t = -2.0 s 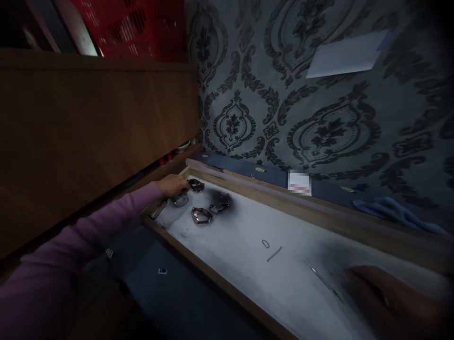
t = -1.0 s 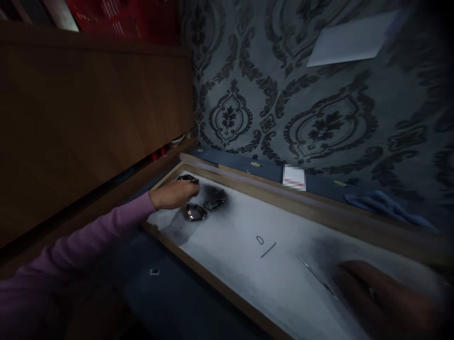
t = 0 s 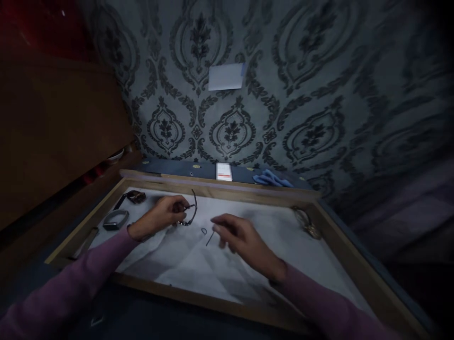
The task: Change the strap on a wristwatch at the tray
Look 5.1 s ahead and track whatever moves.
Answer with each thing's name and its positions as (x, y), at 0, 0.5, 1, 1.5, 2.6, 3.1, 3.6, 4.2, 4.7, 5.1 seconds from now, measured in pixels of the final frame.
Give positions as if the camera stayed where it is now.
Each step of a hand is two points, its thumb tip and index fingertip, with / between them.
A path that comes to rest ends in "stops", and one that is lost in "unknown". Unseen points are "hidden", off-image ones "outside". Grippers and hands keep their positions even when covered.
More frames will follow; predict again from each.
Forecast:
brown leather strap wristwatch: (145, 228) (145, 228) (145, 228) (145, 228) (145, 228) (152, 227) (209, 231) (214, 233) (216, 232) (221, 232)
black round-faced wristwatch: (188, 213) (203, 232) (199, 228) (197, 226) (156, 200) stops
left hand: (187, 215)/(189, 210) (210, 235)/(202, 232) (203, 228)/(196, 225) (199, 224)/(190, 221) (141, 207)/(144, 203) (146, 234)/(151, 225) (209, 231)/(210, 223) (219, 236)/(217, 232) (214, 227)/(212, 225) (217, 236)/(216, 232)
right hand: (213, 225)/(211, 226) (204, 225)/(203, 225) (202, 226)/(200, 219) (193, 226)/(193, 224) (156, 200)/(156, 199) (157, 221)/(162, 223) (215, 229)/(211, 220) (221, 236)/(218, 236) (229, 222)/(226, 224) (230, 220)/(229, 220)

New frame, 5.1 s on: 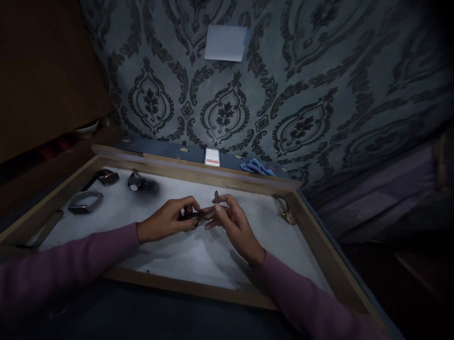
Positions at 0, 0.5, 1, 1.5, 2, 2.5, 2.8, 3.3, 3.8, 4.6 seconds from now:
brown leather strap wristwatch: (204, 216) (191, 224) (190, 224) (193, 222) (203, 213) (206, 204) (208, 203) (209, 200) stops
left hand: (200, 221)/(199, 216) (198, 216)/(197, 217) (204, 216)/(204, 214) (195, 192)/(189, 194) (188, 188)/(190, 184) (187, 192)/(187, 176) (187, 195)/(188, 176) (191, 202)/(186, 197) (185, 201)/(185, 196) (190, 205)/(187, 196)
right hand: (215, 205)/(214, 204) (194, 220)/(204, 208) (195, 221)/(205, 207) (194, 222)/(202, 208) (215, 201)/(217, 197) (220, 199)/(224, 200) (222, 196)/(226, 199) (223, 195)/(227, 199) (225, 194)/(228, 198) (216, 199)/(212, 197)

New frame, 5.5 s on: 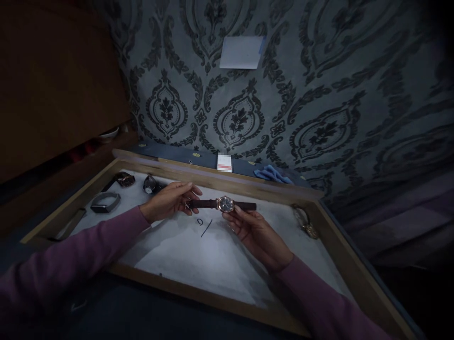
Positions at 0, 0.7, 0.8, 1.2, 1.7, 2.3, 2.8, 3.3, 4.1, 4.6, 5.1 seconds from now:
brown leather strap wristwatch: (225, 204) (223, 209) (221, 212) (215, 219) (213, 213) (207, 202) (203, 198) (206, 205) (206, 206) (208, 209) (209, 211)
thin metal spring bar tool: (236, 231) (236, 231) (236, 231) (236, 231) (236, 231) (236, 231) (238, 235) (239, 232) (250, 227) (245, 230) (243, 229)
left hand: (198, 183)/(201, 194) (207, 203)/(205, 212) (209, 205)/(208, 219) (215, 223)/(207, 226) (214, 225)/(209, 224) (212, 211)/(210, 214) (209, 205)/(206, 206) (212, 213)/(211, 214) (212, 213)/(210, 215) (213, 216)/(210, 220) (214, 219)/(211, 223)
right hand: (230, 206)/(230, 203) (234, 210)/(230, 205) (233, 214)/(230, 209) (229, 221)/(225, 211) (228, 213)/(223, 209) (233, 218)/(230, 208) (237, 236)/(238, 237) (234, 229)/(238, 234) (246, 220)/(237, 214) (243, 225)/(233, 219) (241, 225)/(231, 219)

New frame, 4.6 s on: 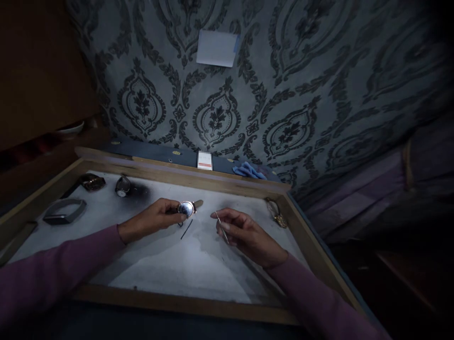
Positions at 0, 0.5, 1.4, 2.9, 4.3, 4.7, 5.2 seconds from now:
brown leather strap wristwatch: (186, 209) (187, 211) (192, 224) (185, 222) stops
thin metal spring bar tool: (222, 229) (221, 227) (204, 222) (200, 226) (200, 228) stops
left hand: (191, 217)/(189, 220) (192, 220)/(189, 224) (196, 229)/(191, 231) (198, 231)/(184, 233) stops
right hand: (220, 223)/(211, 218) (218, 224)/(209, 218) (203, 215)/(202, 223) (201, 225)/(196, 230) (199, 229)/(190, 231) stops

